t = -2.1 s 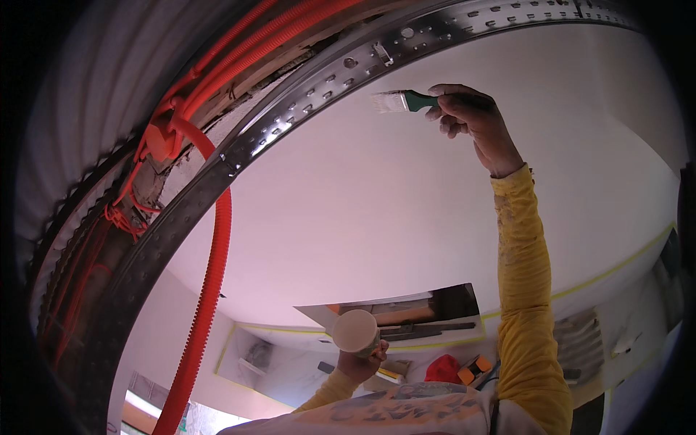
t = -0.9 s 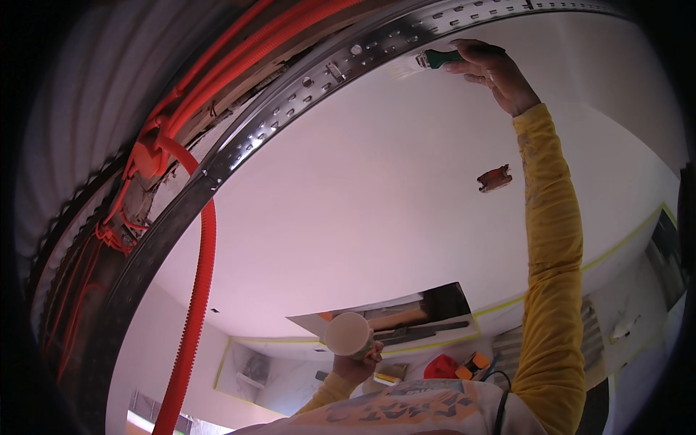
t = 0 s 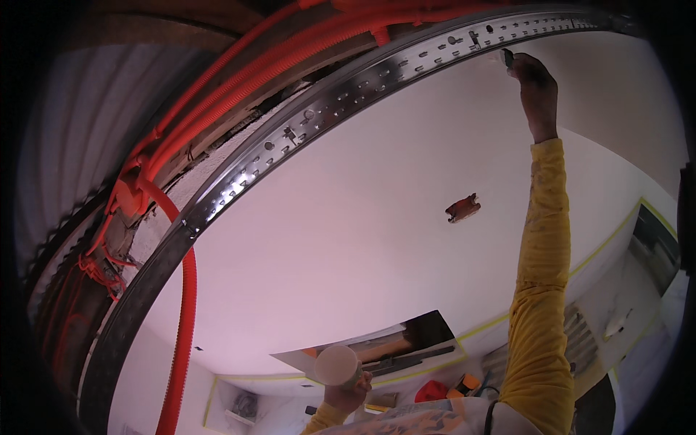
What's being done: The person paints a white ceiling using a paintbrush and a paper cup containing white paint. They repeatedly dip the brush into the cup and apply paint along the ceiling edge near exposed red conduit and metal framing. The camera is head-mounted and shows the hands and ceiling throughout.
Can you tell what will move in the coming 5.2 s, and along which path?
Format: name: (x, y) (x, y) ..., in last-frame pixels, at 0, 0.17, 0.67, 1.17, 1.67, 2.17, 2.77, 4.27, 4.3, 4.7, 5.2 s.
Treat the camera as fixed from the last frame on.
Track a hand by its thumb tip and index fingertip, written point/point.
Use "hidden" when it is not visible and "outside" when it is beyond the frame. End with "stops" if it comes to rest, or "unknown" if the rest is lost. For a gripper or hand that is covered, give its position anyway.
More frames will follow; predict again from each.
green-handled paintbrush: (509, 59) (507, 61) (482, 74) (495, 92) (493, 142) (475, 77) (406, 138) (316, 377) (315, 379) (326, 343) (368, 327)
green patterned paper cup: (338, 368) (337, 368) (339, 366) (340, 367) (343, 367) (347, 367) (357, 358) (350, 378) (349, 378) (331, 365) (328, 340)
left hand: (337, 367)/(358, 364) (335, 367)/(357, 364) (338, 364)/(358, 362) (339, 365)/(359, 363) (343, 366)/(364, 365) (354, 370)/(368, 368) (356, 356)/(376, 354) (334, 378)/(345, 375) (333, 378)/(344, 375) (319, 365)/(327, 364) (316, 342)/(326, 341)
right hand: (517, 62)/(514, 57) (489, 72)/(495, 69) (455, 87)/(466, 83) (491, 91)/(492, 97) (479, 97)/(477, 87) (457, 89)/(465, 82) (398, 153)/(406, 147) (314, 374)/(316, 368) (313, 373)/(315, 367) (316, 336)/(322, 331) (381, 325)/(362, 337)

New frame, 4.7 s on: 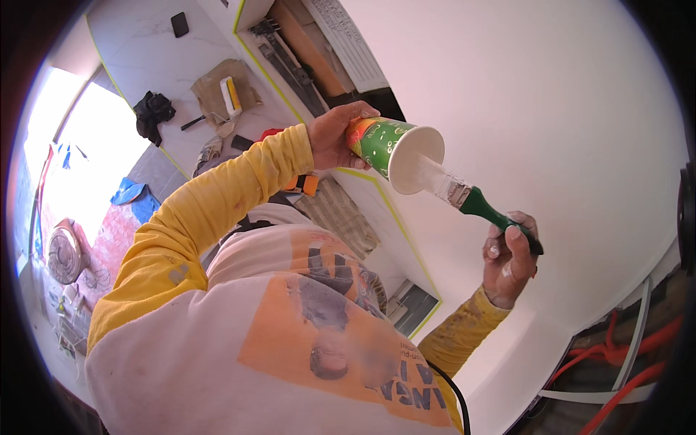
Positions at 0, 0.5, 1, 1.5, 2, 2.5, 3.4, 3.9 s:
green-handled paintbrush: (480, 207) (479, 228) (564, 261) (656, 252) (661, 251) (639, 282) (648, 245) (623, 258)
green patterned paper cup: (396, 152) (466, 176) (556, 211) (515, 200) (472, 162) (445, 154) (437, 133) (455, 100)
left hand: (378, 111)/(387, 131) (453, 135)/(457, 159) (541, 170)/(543, 196) (503, 161)/(506, 187) (456, 123)/(461, 151) (425, 111)/(437, 139) (417, 89)/(429, 121) (437, 62)/(448, 89)
right hand: (508, 229)/(506, 216) (479, 241)/(471, 230) (547, 287)/(559, 269) (636, 272)/(646, 266) (649, 283)/(652, 269) (631, 303)/(633, 293) (644, 267)/(644, 259) (624, 260)/(624, 259)

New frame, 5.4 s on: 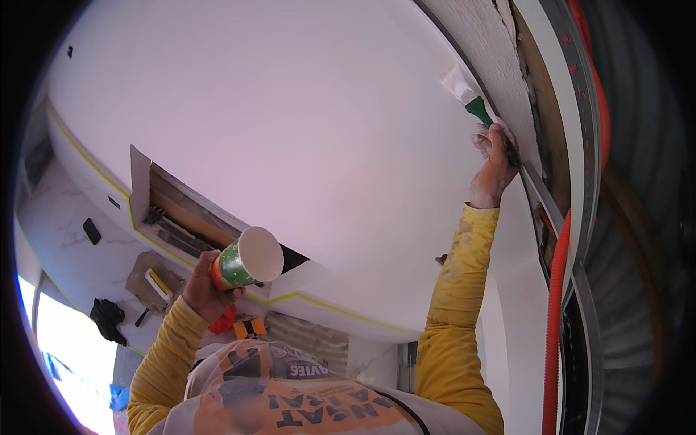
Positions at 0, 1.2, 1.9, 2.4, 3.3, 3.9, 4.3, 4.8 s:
green-handled paintbrush: (478, 110) (508, 170) (469, 128) (460, 111) (461, 96) (478, 120) (496, 153) (406, 48)
green patterned paper cup: (248, 260) (263, 219) (260, 226) (261, 236) (257, 224) (267, 201) (267, 191) (270, 196)
left hand: (217, 249)/(239, 258) (235, 207)/(256, 215) (232, 214)/(250, 223) (230, 224)/(248, 231) (230, 211)/(249, 219) (241, 188)/(261, 197) (241, 179)/(260, 188) (243, 185)/(259, 193)
right hand: (496, 128)/(494, 121) (507, 170)/(508, 167) (469, 133)/(471, 128) (461, 128)/(468, 120) (462, 116)/(469, 108) (478, 134)/(483, 130) (491, 154)/(497, 153) (406, 68)/(409, 62)

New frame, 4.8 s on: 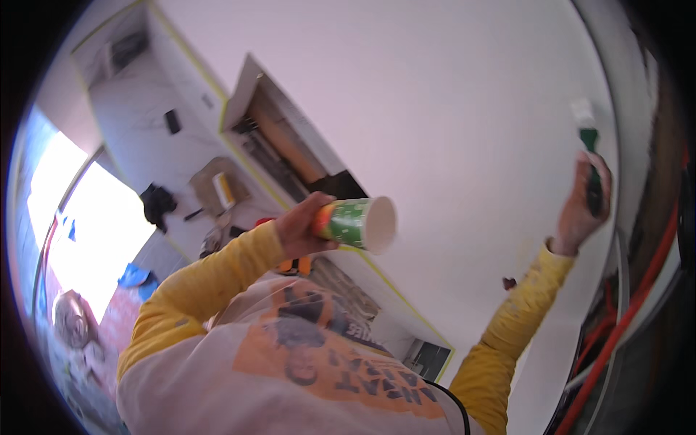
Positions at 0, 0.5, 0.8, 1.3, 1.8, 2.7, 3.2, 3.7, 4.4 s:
green-handled paintbrush: (589, 140) (585, 236) (596, 153) (603, 198) (613, 168) (609, 204) (604, 238) (594, 258) (598, 311)
green patterned paper cup: (357, 223) (350, 213) (351, 215) (346, 221) (345, 229) (354, 207) (361, 211) (348, 213) (329, 229)
left hand: (333, 197)/(346, 213) (329, 189)/(342, 204) (328, 189)/(344, 206) (322, 195)/(340, 211) (321, 203)/(340, 218) (331, 176)/(348, 196) (339, 180)/(357, 202) (326, 186)/(343, 203) (305, 202)/(328, 219)
right hand: (576, 166)/(583, 160) (581, 256)/(585, 251) (585, 187)/(601, 178) (590, 231)/(602, 225) (607, 192)/(614, 187) (606, 226)/(610, 222) (602, 256)/(604, 253) (592, 251)/(590, 255) (600, 312)/(598, 311)

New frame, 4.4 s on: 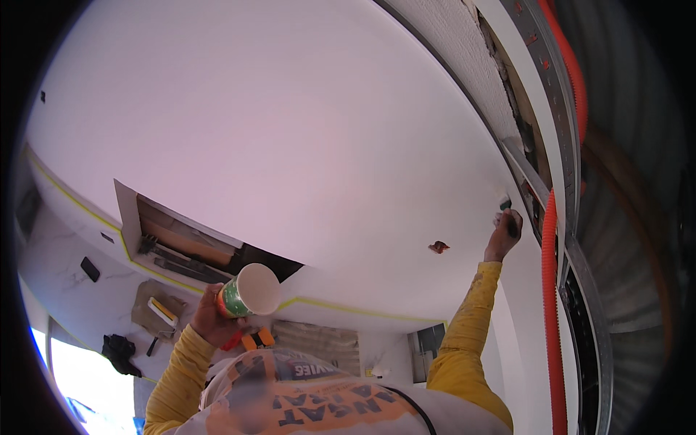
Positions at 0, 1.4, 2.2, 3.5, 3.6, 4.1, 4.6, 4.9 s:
green-handled paintbrush: (506, 206) (482, 180) (360, 265) (229, 225) (229, 226) (221, 226) (209, 223) (200, 226)
green patterned paper cup: (249, 293) (285, 315) (254, 343) (101, 235) (94, 227) (81, 222) (62, 265) (95, 294)
left hand: (221, 283)/(244, 286) (257, 301)/(278, 308) (226, 347)/(239, 342) (60, 230)/(75, 228) (63, 227)/(77, 226) (62, 221)/(74, 222) (47, 272)/(60, 268) (76, 297)/(90, 287)
right hand: (507, 205)/(506, 205) (494, 204)/(492, 194) (378, 269)/(373, 263) (237, 207)/(238, 205) (237, 207)/(236, 203) (228, 206)/(228, 204) (215, 206)/(221, 209) (206, 209)/(211, 214)

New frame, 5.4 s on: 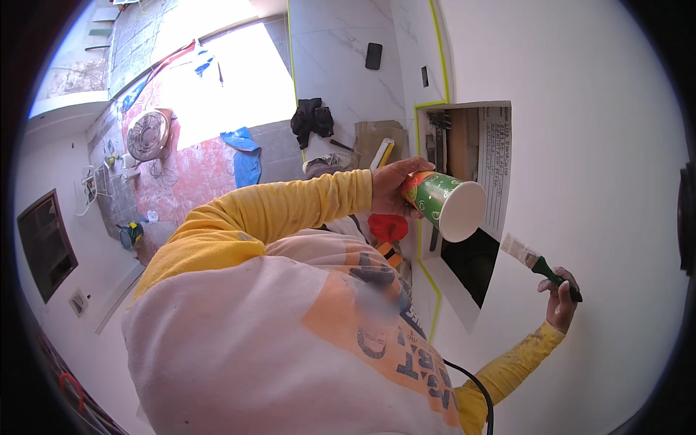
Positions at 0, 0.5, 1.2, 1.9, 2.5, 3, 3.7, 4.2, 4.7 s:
green-handled paintbrush: (542, 268) (518, 274) (513, 295) (529, 344) (518, 345) (584, 424) (595, 428) hidden hidden
green patterned paper cup: (444, 202) (451, 211) (465, 229) (523, 262) (539, 280) (598, 339) (524, 287) (505, 284) (498, 281)
left hand: (432, 164)/(438, 182) (443, 179)/(447, 196) (470, 194)/(474, 220) (534, 227)/(528, 251) (550, 246)/(541, 265) (608, 292)/(601, 315) (530, 252)/(525, 276) (510, 247)/(506, 269) (502, 245)/(498, 264)
right hand: (568, 284)/(555, 270) (537, 306)/(536, 285) (508, 312)/(522, 301) (522, 376)/(530, 367) (514, 367)/(509, 362) outside (580, 427)/(588, 430) unknown

